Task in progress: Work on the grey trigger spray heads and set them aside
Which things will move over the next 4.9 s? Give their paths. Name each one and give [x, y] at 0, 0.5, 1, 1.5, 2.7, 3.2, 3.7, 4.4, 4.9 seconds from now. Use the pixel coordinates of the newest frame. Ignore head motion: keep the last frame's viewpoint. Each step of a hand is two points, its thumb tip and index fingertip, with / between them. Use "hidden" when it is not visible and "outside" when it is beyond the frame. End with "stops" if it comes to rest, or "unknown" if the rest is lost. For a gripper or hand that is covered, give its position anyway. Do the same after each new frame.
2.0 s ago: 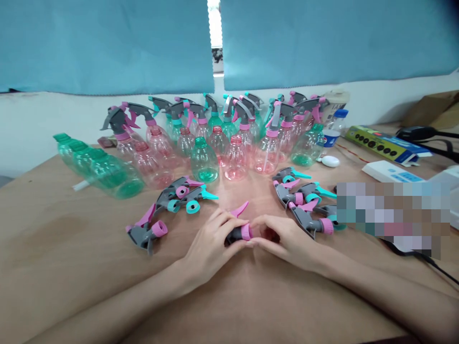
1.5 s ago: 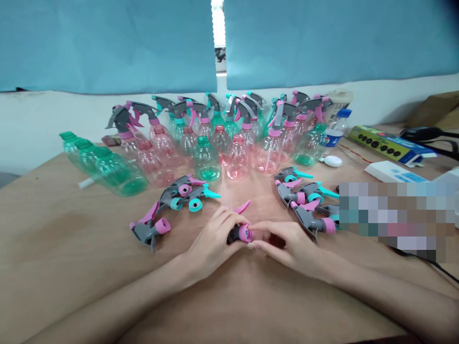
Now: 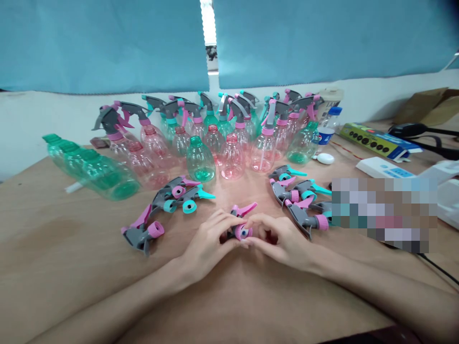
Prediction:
grey spray head with pink trigger and collar: [240, 227] [237, 225] [233, 220] [233, 220] [239, 229] stops
small white gasket disc: [245, 232] [256, 237] [259, 225] [261, 215] [246, 235] [245, 234] [245, 232] stops
left hand: [246, 240]/[248, 231] [243, 234]/[247, 225] [237, 230]/[240, 218] [236, 230]/[240, 216] [249, 242]/[251, 227] [247, 244]/[249, 228] [247, 242]/[249, 226] [247, 241]/[250, 227] [242, 239]/[248, 223]
right hand: [247, 244]/[245, 234] [243, 249]/[254, 248] [255, 229]/[257, 220] [260, 215]/[249, 229] [247, 229]/[265, 244] [252, 239]/[254, 240] [254, 240]/[253, 238] [249, 239]/[253, 236] [253, 234]/[248, 232]

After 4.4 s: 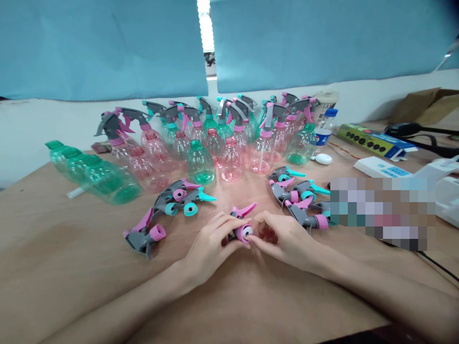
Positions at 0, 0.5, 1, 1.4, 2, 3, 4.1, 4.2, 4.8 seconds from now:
grey spray head with pink trigger and collar: [240, 229] [239, 228] [239, 229] [238, 228] [237, 230] [237, 230] [237, 223] [245, 216] [303, 195]
small white gasket disc: [247, 232] [245, 230] [246, 230] [244, 230] [243, 232] [244, 232] [244, 226] [252, 217] hidden
left hand: [248, 241]/[251, 228] [244, 240]/[249, 224] [244, 240]/[249, 225] [244, 240]/[248, 224] [247, 242]/[249, 226] [245, 240]/[248, 225] [249, 233]/[250, 220] [255, 224]/[257, 212] [315, 207]/[321, 192]
right hand: [251, 240]/[254, 237] [254, 235]/[249, 233] [252, 236]/[251, 234] [256, 233]/[248, 232] [253, 236]/[247, 238] [252, 237]/[248, 236] [258, 234]/[250, 230] [271, 236]/[261, 234] [369, 238]/[354, 232]

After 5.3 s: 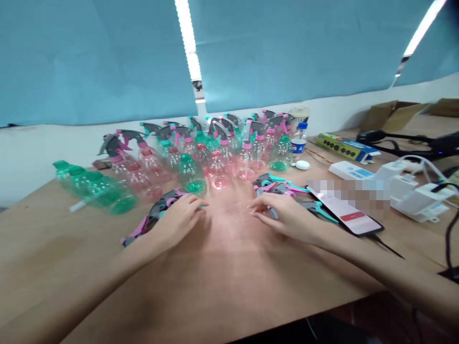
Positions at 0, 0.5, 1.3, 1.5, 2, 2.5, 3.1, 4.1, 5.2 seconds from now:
grey spray head with teal trigger and collar: [183, 209] [182, 211] [216, 218] [217, 218] [221, 220] [223, 224] [225, 221] [222, 222] [213, 213]
small white gasket disc: hidden hidden [221, 218] [221, 219] [224, 222] [228, 225] hidden [228, 221] [230, 216]
left hand: [203, 210]/[209, 209] [173, 219]/[190, 217] [223, 226]/[225, 214] [224, 226]/[225, 215] [223, 232]/[228, 217] [227, 232]/[232, 222] [229, 231]/[232, 219] [226, 230]/[230, 217] [221, 219]/[219, 211]
right hand: [257, 215]/[251, 212] [204, 213]/[200, 207] [226, 222]/[224, 218] [225, 226]/[222, 217] [224, 233]/[223, 222] [225, 236]/[224, 227] [226, 234]/[232, 237] [230, 227]/[229, 221] [231, 215]/[235, 221]

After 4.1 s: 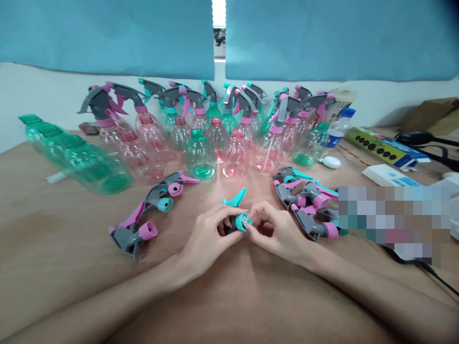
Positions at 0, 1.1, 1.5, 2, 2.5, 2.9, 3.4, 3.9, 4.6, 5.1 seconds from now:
grey spray head with teal trigger and collar: [237, 221] [228, 209] [230, 211] [238, 218] [239, 220] [242, 222] [242, 222] [240, 221] stops
small white gasket disc: [246, 222] [250, 215] [252, 214] [259, 208] [256, 218] [248, 225] [246, 225] [245, 225] stops
left hand: [241, 231]/[248, 216] [239, 218]/[235, 208] [238, 220]/[235, 209] [245, 229]/[245, 217] [247, 232]/[249, 219] [248, 236]/[253, 223] [246, 235]/[252, 220] [244, 233]/[254, 220] [244, 230]/[251, 215] [243, 230]/[251, 215]
right hand: [248, 229]/[247, 222] [252, 215]/[254, 222] [251, 211]/[254, 206] [257, 206]/[250, 205] [253, 221]/[262, 226] [246, 230]/[257, 225] [258, 227]/[260, 224] [254, 229]/[251, 224] [253, 228]/[254, 229] [252, 226]/[244, 225]

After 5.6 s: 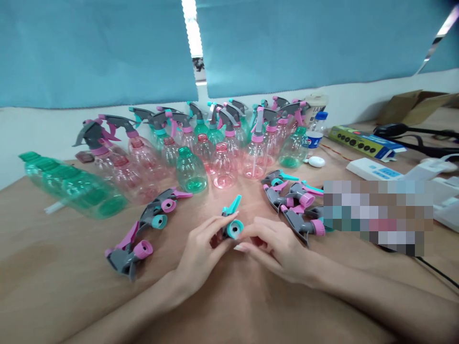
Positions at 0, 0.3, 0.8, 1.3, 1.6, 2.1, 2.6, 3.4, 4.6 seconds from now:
grey spray head with pink trigger and collar: [301, 196] [301, 196] [301, 196] [301, 196] [301, 196] [301, 196] [301, 196] [301, 196] [296, 203]
grey spray head with teal trigger and collar: [231, 226] [259, 215] [305, 196] [268, 219] stops
grey spray head with pink trigger and collar: [126, 257] [126, 257] [126, 257] [126, 257] [126, 257] [132, 260] [193, 252] [228, 227] [231, 225]
grey spray head with pink trigger and collar: [300, 224] [300, 224] [300, 224] [300, 224] [300, 224] [300, 224] [300, 224] [300, 224] [300, 238]
small white gasket disc: [235, 228] [260, 220] hidden hidden hidden hidden hidden hidden hidden
left hand: [234, 237]/[239, 219] [258, 224]/[261, 212] [298, 208]/[315, 203] [221, 216]/[233, 213] [144, 209]/[154, 206] [147, 251]/[145, 245] [197, 258]/[202, 245] [233, 234]/[237, 219] [234, 233]/[238, 220]
right hand: [242, 247]/[240, 245] [240, 282]/[240, 278] [228, 298]/[243, 289] [236, 288]/[242, 283] [237, 245]/[241, 248] [243, 231]/[248, 233] [241, 252]/[238, 241] [235, 244]/[235, 225] [288, 218]/[278, 205]

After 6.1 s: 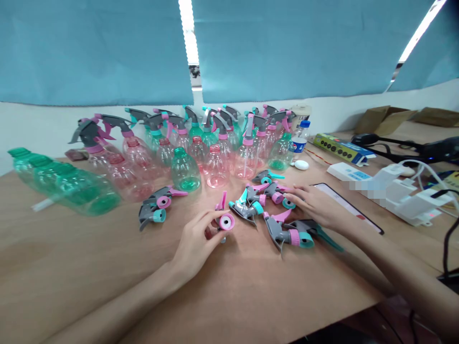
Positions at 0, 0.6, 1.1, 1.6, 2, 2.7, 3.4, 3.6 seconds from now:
grey spray head with teal trigger and collar: [247, 208] [247, 208] [240, 217] [244, 216] [251, 213] [246, 206] stops
grey spray head with teal trigger and collar: [310, 232] [310, 232] [309, 240] [303, 236] [297, 233] stops
left hand: [225, 231]/[230, 218] [225, 231]/[230, 219] [227, 231]/[231, 218] [227, 230]/[230, 219] [227, 232]/[230, 219] [226, 230]/[228, 218] [231, 240]/[236, 230] [231, 240]/[235, 231]
right hand: [289, 204]/[278, 197] [265, 195]/[263, 177] [257, 221]/[257, 189] [255, 223]/[248, 216] [262, 208]/[253, 207] [232, 228]/[224, 224] [235, 229]/[234, 235] [237, 229]/[237, 237]

